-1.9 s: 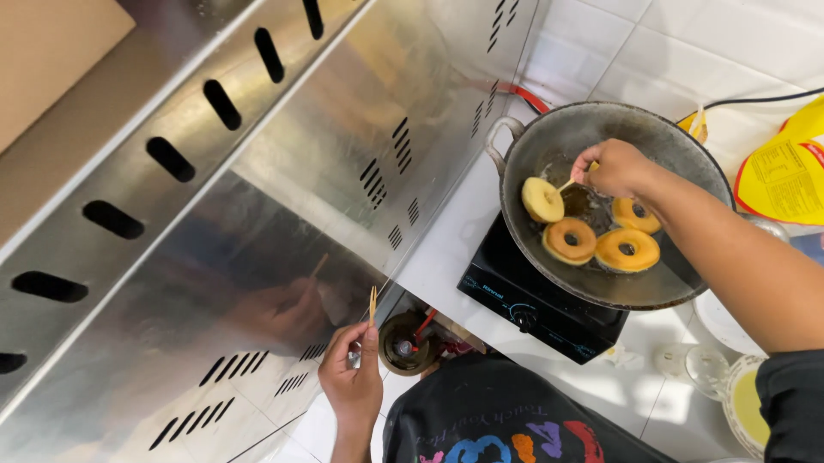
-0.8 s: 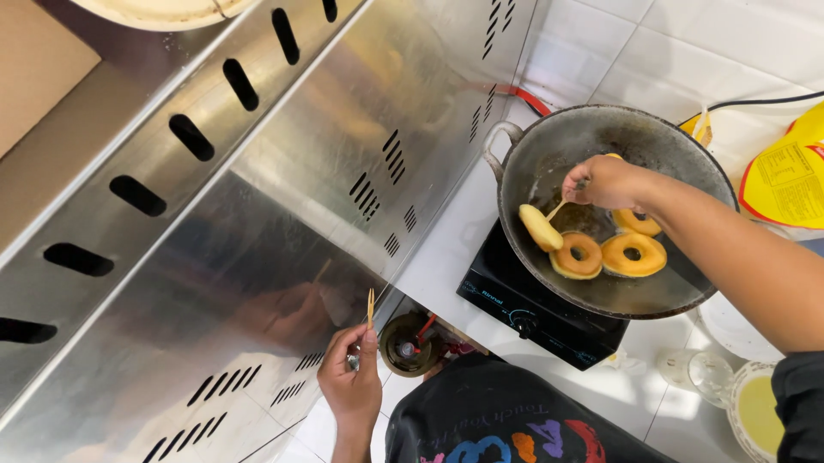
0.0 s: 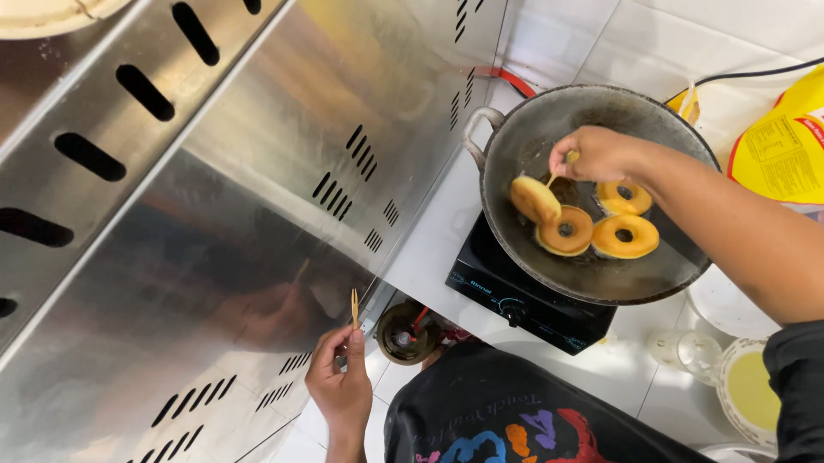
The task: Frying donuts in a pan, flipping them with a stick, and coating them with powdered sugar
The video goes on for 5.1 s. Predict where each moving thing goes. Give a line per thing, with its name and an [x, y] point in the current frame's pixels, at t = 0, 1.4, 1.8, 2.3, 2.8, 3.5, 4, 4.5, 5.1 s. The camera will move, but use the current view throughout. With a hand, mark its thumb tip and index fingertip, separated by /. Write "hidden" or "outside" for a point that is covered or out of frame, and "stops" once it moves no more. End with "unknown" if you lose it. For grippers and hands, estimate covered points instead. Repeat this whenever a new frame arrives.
single wooden skewer: [555, 176] hidden hidden [574, 186] [597, 162] [628, 202] [618, 260] [608, 264] [652, 270]
bunch of wooden skewers: [354, 309] [357, 301] [371, 302] [381, 304] [380, 306] [378, 307] [410, 284] [417, 272] [442, 265]
fried ring donut: [536, 201] [580, 165] stops
fried ring donut: [585, 156] [585, 156] [585, 156] [585, 156] [587, 165] [621, 237] [597, 280] [588, 278] [632, 287]
left hand: [356, 332]/[357, 328] [357, 325]/[359, 320] [369, 328]/[373, 322] [379, 329]/[382, 322] [379, 332]/[381, 325] [375, 332]/[377, 326] [402, 307]/[407, 301] [407, 295]/[411, 290] [434, 285]/[438, 282]
right hand: [563, 171]/[558, 178] [614, 174]/[620, 172] [623, 152]/[634, 162] [598, 181]/[597, 187] [615, 153]/[603, 151] [629, 193]/[628, 200] [634, 242]/[630, 251] [628, 245]/[615, 258] [664, 263]/[660, 272]

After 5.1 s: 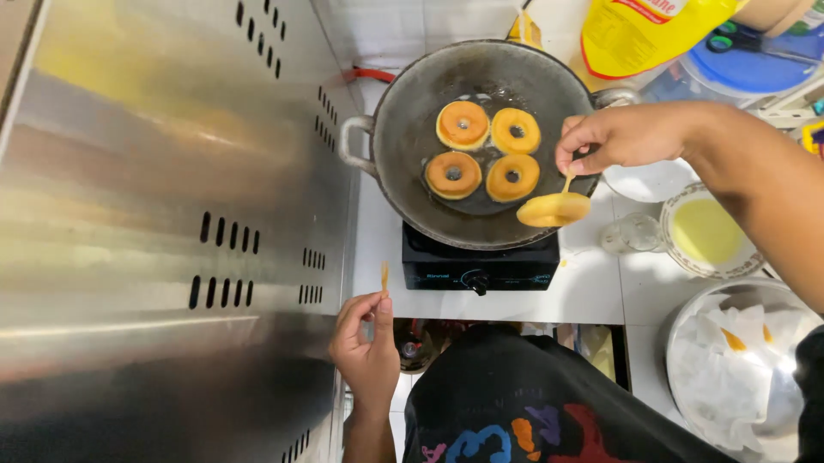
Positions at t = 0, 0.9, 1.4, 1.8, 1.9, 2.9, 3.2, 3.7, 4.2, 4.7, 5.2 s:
single wooden skewer: [566, 184] [751, 362] [789, 306] [695, 264] [682, 258] [524, 186] [558, 168] [810, 310] [797, 301] [781, 290] [525, 149]
bunch of wooden skewers: [384, 279] [461, 217] [411, 241] [365, 347] [350, 360] [354, 358] [360, 342] [400, 285] [445, 219] [397, 252] [336, 392]
fried ring donut: [554, 210] [724, 353] [680, 351] stops
fried ring donut: [512, 177] [512, 177] [512, 177] [512, 177] [506, 187] [518, 212] [544, 193] [779, 324] [704, 400] [697, 404] [697, 404]
fried ring donut: [515, 131] [515, 131] [515, 131] [515, 131] [515, 131] [515, 131] [515, 131] [515, 131] [515, 131] [515, 131] [519, 156]
left hand: [385, 302]/[388, 297] [481, 245]/[456, 239] [438, 267]/[416, 263] [375, 363]/[373, 361] [359, 376]/[359, 374] [360, 378]/[358, 374] [367, 363]/[365, 359] unknown
right hand: [572, 173]/[574, 182] [772, 366]/[760, 367] outside [535, 160]/[543, 174] [523, 174]/[529, 177] [527, 179]/[527, 184] [565, 160]/[562, 163] outside/[813, 289] [758, 406]/[740, 400] outside [535, 129]/[548, 132]

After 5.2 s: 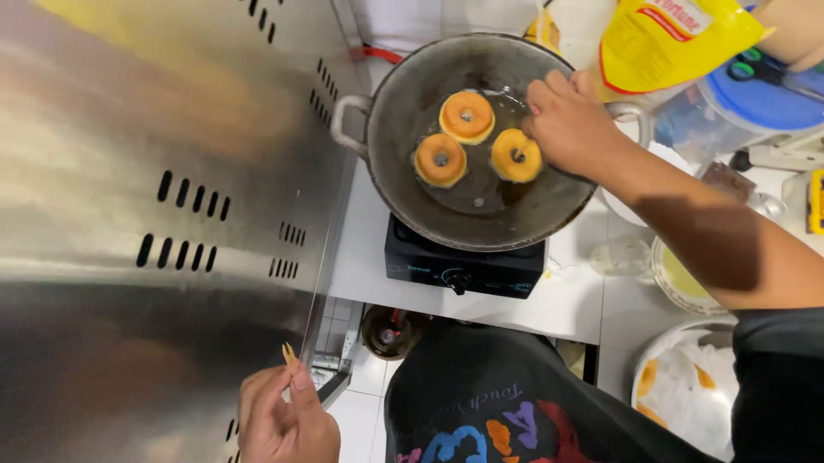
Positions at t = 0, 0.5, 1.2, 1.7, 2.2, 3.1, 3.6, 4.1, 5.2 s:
single wooden skewer: [521, 148] [532, 188] [535, 177] [572, 180] hidden hidden outside outside outside
bunch of wooden skewers: [290, 358] [292, 345] [281, 337] [304, 320] [347, 295] [509, 407] [565, 415] outside outside
fried ring donut: [516, 156] [522, 209] [532, 206] [567, 163] [619, 277] [700, 454] [706, 462] stops
left hand: [302, 373]/[300, 368] [301, 358]/[297, 357] [291, 357]/[288, 350] [307, 338]/[305, 333] [359, 313]/[356, 313] [507, 430]/[506, 427] [552, 447]/[556, 438] outside outside
right hand: [534, 130]/[546, 134] [535, 169]/[536, 181] [535, 169]/[537, 176] [578, 149]/[575, 156] unknown

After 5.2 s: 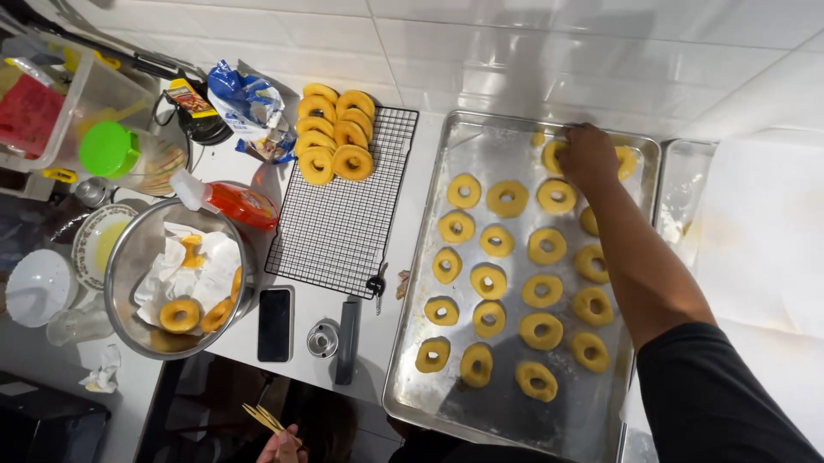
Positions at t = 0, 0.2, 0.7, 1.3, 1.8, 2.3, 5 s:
single wooden skewer: [266, 417] [264, 419] [261, 423] outside outside outside hidden
bunch of wooden skewers: [264, 418] [262, 420] [258, 425] outside outside outside hidden
pale dough ring: [558, 157] [555, 157] [553, 161] [459, 191] outside outside hidden
left hand: [284, 431]/[278, 432] [283, 432]/[281, 436] [277, 436]/[276, 438] outside outside outside unknown
right hand: [566, 154]/[570, 151] [570, 154]/[567, 150] [558, 164]/[569, 160] [477, 170]/[478, 170] [32, 454]/[47, 447] outside [614, 165]/[608, 158]

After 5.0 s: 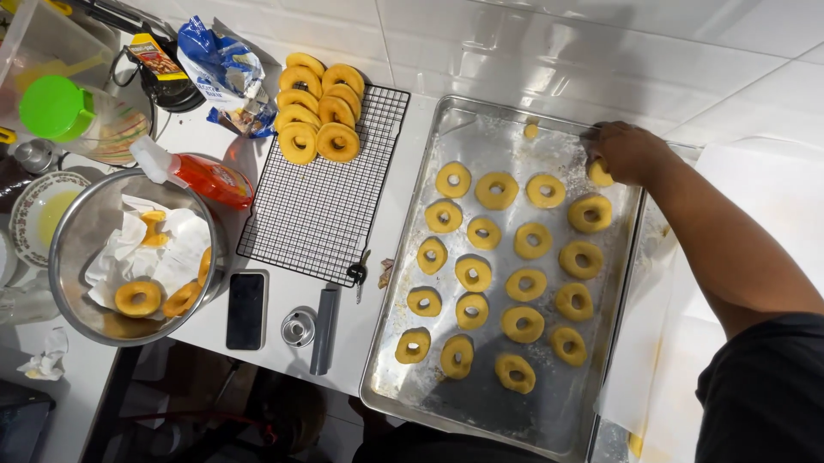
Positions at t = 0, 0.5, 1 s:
pale dough ring: [601, 170] [615, 167] [396, 290]
right hand: [597, 164]/[592, 156] [616, 165]/[614, 157] [395, 290]/[383, 262]

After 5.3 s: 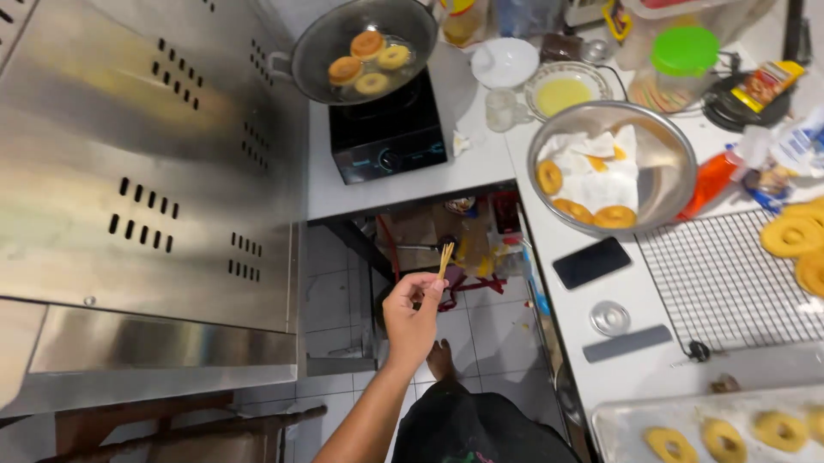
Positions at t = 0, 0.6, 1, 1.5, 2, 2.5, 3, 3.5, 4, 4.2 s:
single wooden skewer: [445, 261] [341, 220] [312, 217] [310, 201] [315, 188] [344, 197] [342, 122] [340, 61] [356, 74] [359, 80]
bunch of wooden skewers: [445, 261] [341, 220] [312, 217] [310, 201] [315, 188] [344, 198] [325, 190] [293, 208] [280, 232] [278, 234]
fried ring donut: [345, 71] [345, 71] [345, 71] [345, 71] [345, 71] [345, 71] [345, 71] [343, 76] [361, 84] [362, 90]
pale dough ring: hidden hidden [392, 46] [397, 68] [387, 71] stops
left hand: [440, 280]/[441, 279] [333, 235]/[338, 236] [311, 229]/[316, 230] [312, 210]/[315, 211] [313, 200]/[318, 202] [349, 213]/[347, 212] [325, 203]/[326, 202] [296, 216]/[296, 216] [287, 240]/[285, 239] [285, 243]/[283, 243]

